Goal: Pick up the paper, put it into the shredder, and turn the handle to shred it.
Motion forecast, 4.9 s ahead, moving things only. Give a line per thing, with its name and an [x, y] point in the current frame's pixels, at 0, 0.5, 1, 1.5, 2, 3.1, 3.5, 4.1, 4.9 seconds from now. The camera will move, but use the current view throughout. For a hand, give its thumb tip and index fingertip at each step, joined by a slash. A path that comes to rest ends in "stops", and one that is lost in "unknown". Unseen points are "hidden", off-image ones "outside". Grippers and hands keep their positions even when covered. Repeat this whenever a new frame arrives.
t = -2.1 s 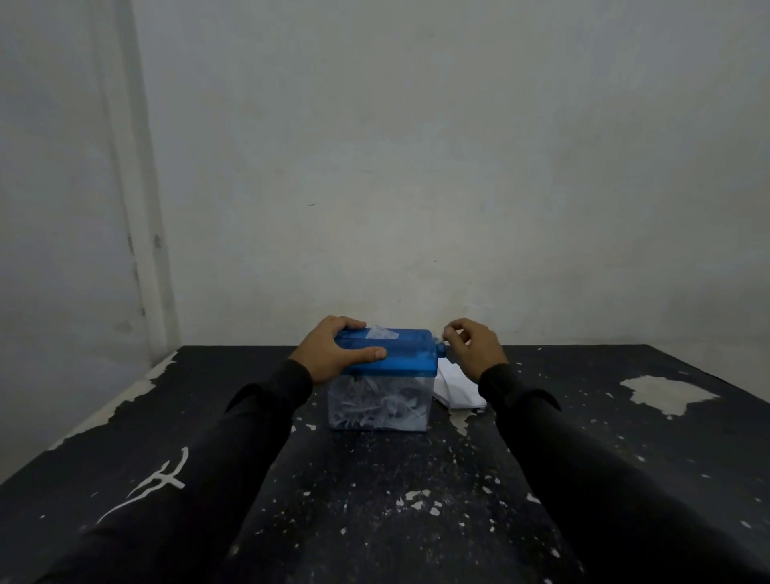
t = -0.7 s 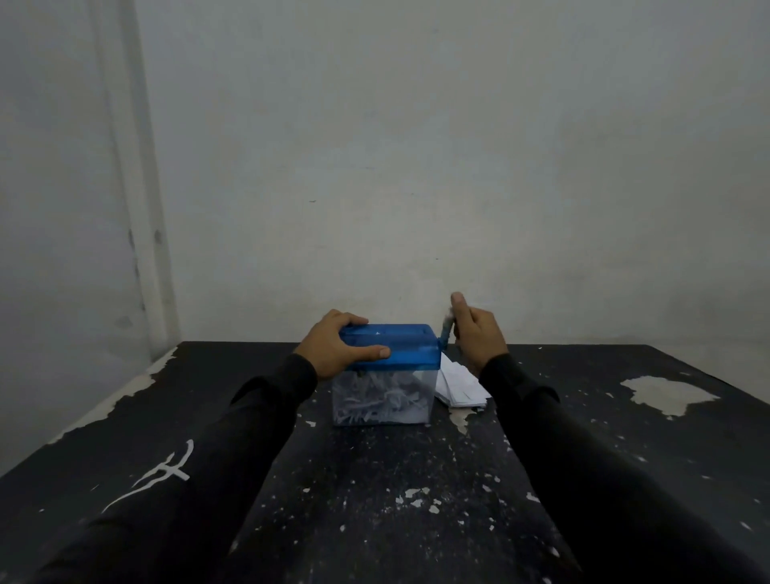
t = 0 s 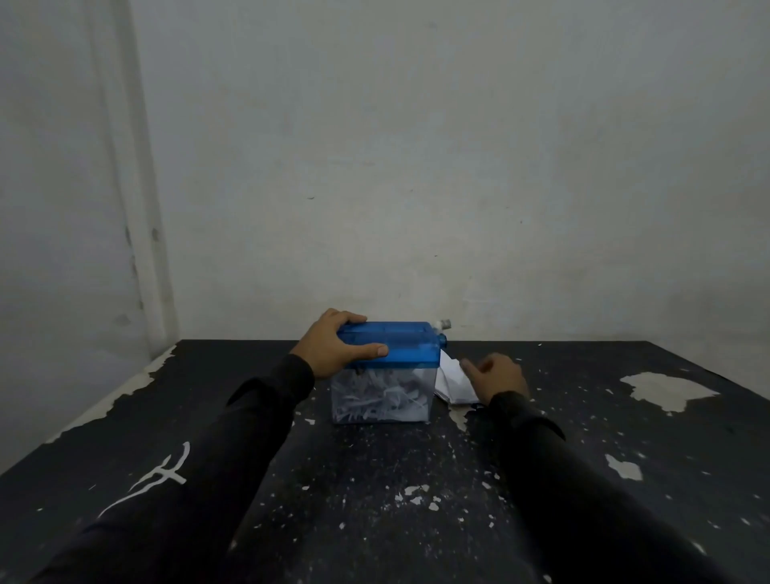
white paper slip: [460, 382] [469, 380] [476, 383] [472, 367] [474, 307] [366, 289] [370, 291] [367, 306] [367, 306]
left hand: [385, 345]/[367, 320] [385, 346]/[367, 319] [385, 347]/[367, 320] [384, 347]/[367, 320] [386, 346]/[368, 321] [357, 320]/[358, 310] [357, 324]/[359, 316] [392, 344]/[370, 326] [391, 351]/[366, 324]
right hand: [461, 360]/[478, 378] [457, 388]/[487, 387] [470, 394]/[491, 382] [480, 378]/[486, 386] [481, 324]/[487, 319] [421, 313]/[430, 312] [405, 347]/[432, 332] [400, 346]/[441, 358] [452, 298]/[453, 304]

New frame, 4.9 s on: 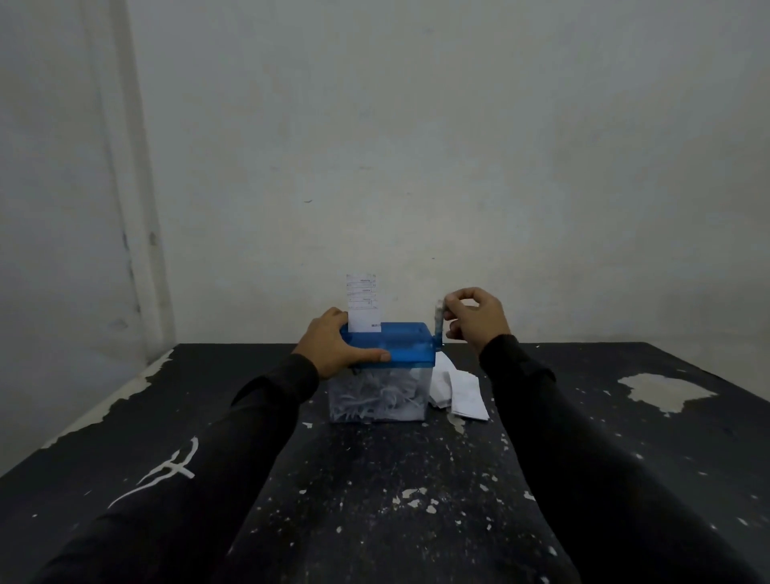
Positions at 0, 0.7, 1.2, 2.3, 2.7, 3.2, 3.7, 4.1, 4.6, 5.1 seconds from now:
shredder crank handle: [439, 323] [446, 351] [437, 323] [437, 328] stops
white paper slip: [468, 395] [468, 395] [468, 395] [468, 395] [468, 395] [466, 392] [471, 381] [487, 341] [393, 299] [354, 287]
left hand: [388, 354]/[364, 327] [388, 356]/[366, 328] [389, 357]/[362, 332] [388, 357]/[363, 323] [388, 358]/[364, 322] [389, 359]/[363, 323] [387, 358]/[363, 323] [388, 357]/[363, 323] [393, 323]/[391, 310] [348, 314]/[353, 306]
right hand: [449, 300]/[450, 306] [459, 339]/[459, 367] [441, 295]/[448, 307] [441, 299]/[448, 308] [446, 323]/[445, 332] [453, 395]/[478, 384] [480, 390]/[485, 387] [494, 345]/[502, 337] [410, 306]/[404, 293] [404, 334]/[427, 318]

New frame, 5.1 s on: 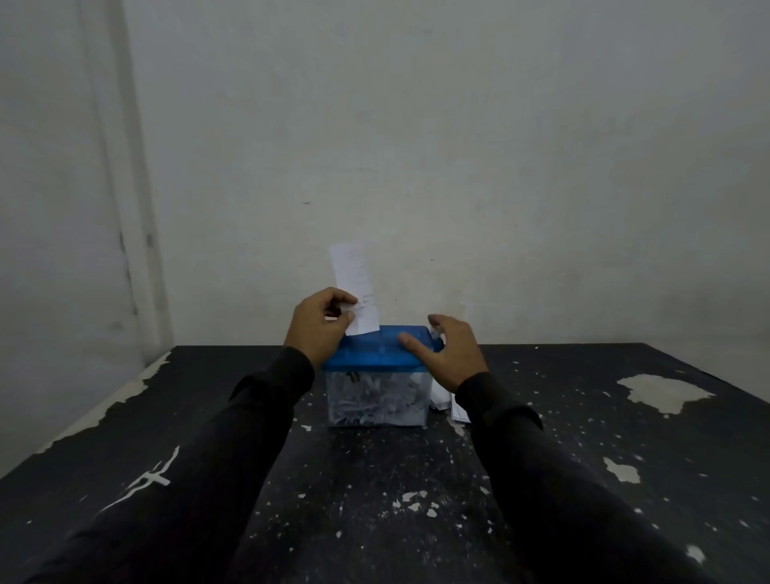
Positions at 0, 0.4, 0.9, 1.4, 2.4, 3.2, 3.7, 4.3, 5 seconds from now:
shredder crank handle: [437, 335] [437, 335] [439, 344] [440, 343] [442, 343] [441, 331] [443, 369] [442, 327] [443, 332]
white paper slip: [355, 289] [362, 292] [361, 297] [362, 316] [362, 316] [362, 316] [362, 316] [362, 316] hidden
left hand: [348, 315]/[353, 307] [352, 319]/[356, 311] [351, 326]/[353, 317] [387, 333]/[352, 301] [384, 346]/[378, 331] [385, 345]/[378, 335] [388, 347]/[378, 341] [384, 348]/[371, 327] [386, 348]/[370, 323]
right hand: [404, 335]/[427, 319] [401, 339]/[430, 324] [401, 342]/[433, 333] [401, 341]/[439, 373] [439, 325]/[439, 344] [445, 302]/[449, 309] [449, 362]/[451, 392] [448, 295]/[446, 325] [459, 377]/[472, 383]

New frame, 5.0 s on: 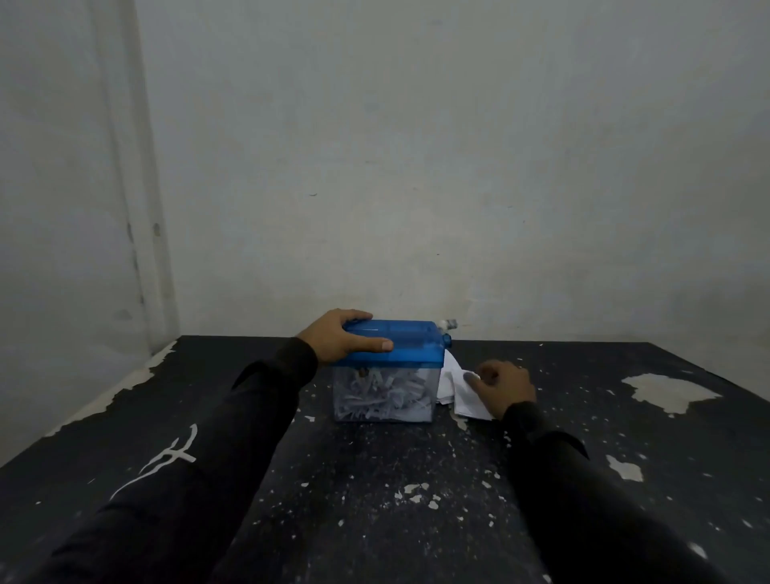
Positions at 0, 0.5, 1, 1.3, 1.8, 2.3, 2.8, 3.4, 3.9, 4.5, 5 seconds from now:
shredder crank handle: [448, 328] [448, 328] [448, 328] [448, 328] [448, 328] [448, 328] [447, 335] [451, 344] [453, 345] [447, 331] [459, 347]
white paper slip: [469, 395] [471, 385] [475, 370] [488, 333] [394, 286] [370, 281] [373, 289] [379, 294] [389, 311] stops
left hand: [390, 341]/[375, 317] [390, 343]/[374, 318] [390, 343]/[375, 319] [393, 343]/[377, 301] [377, 315]/[388, 301] [362, 313]/[352, 287] [360, 313]/[359, 321] [375, 325]/[365, 321] [393, 347]/[388, 326] stops
right hand: [462, 372]/[475, 378] [467, 396]/[481, 389] [483, 371]/[485, 375] [500, 329]/[504, 320] [405, 307]/[399, 293] [423, 325]/[444, 313] [410, 348]/[443, 325] [413, 348]/[450, 369] [440, 324]/[461, 336] [446, 318]/[446, 323] [471, 340]/[468, 360]

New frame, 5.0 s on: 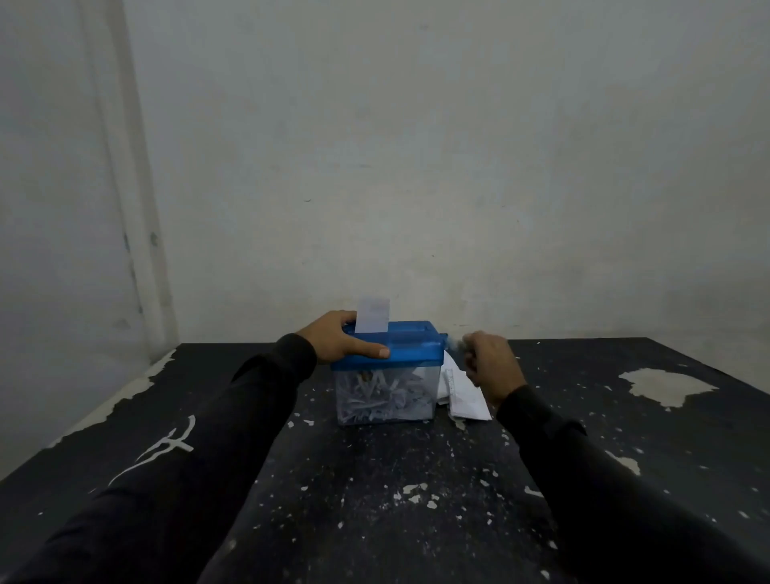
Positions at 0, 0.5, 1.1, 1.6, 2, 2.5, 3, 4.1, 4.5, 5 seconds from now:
blue-lidded manual paper shredder: [386, 372] [387, 373] [387, 373] [389, 372] [389, 373] [370, 372] stops
shredder crank handle: [455, 347] [444, 324] [456, 347] [448, 331] [451, 358] [435, 344] [435, 344] hidden hidden [430, 345]
white paper slip: [468, 396] [468, 396] [468, 396] [468, 396] [468, 396] [468, 386] [474, 369] [350, 277] [341, 280] [344, 289]
left hand: [388, 352]/[380, 327] [385, 352]/[378, 326] [384, 353]/[378, 325] [383, 354]/[376, 323] [388, 356]/[378, 324] [368, 352]/[362, 324] [369, 350]/[363, 323] [345, 319]/[345, 302] [334, 313]/[337, 317] [338, 321]/[337, 327]
right hand: [466, 340]/[463, 359] [445, 299]/[447, 308] [466, 336]/[464, 361] [442, 308]/[451, 323] [460, 357]/[461, 367] [454, 401]/[479, 378] [472, 377]/[477, 396] [408, 310]/[418, 287] [410, 323]/[423, 321] [402, 351]/[419, 361]

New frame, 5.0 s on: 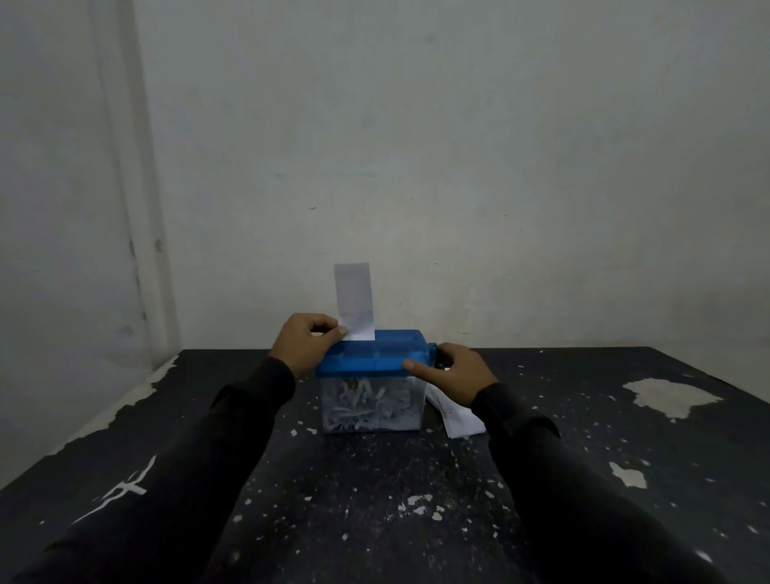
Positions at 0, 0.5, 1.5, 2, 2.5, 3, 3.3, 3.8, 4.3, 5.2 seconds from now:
shredder crank handle: [434, 354] [437, 353] [435, 364] [437, 333] [437, 355] [440, 341] [433, 328] [434, 347] [439, 356] [436, 329]
white paper slip: [355, 301] [361, 321] [361, 321] [361, 321] [361, 321] [361, 321] [361, 321] [361, 321] hidden hidden
left hand: [343, 329]/[341, 335] [380, 349]/[364, 331] [383, 355]/[367, 331] [381, 355]/[365, 332] [382, 355]/[363, 334] [382, 356]/[363, 337] [379, 354]/[362, 332] stops
right hand: [407, 360]/[423, 369] [405, 360]/[428, 347] [440, 365]/[439, 384] [442, 316]/[438, 338] [438, 356]/[438, 373] [449, 326]/[441, 350] [435, 298]/[436, 316] [434, 336]/[432, 349] [450, 347]/[446, 371] [443, 407]/[469, 401]

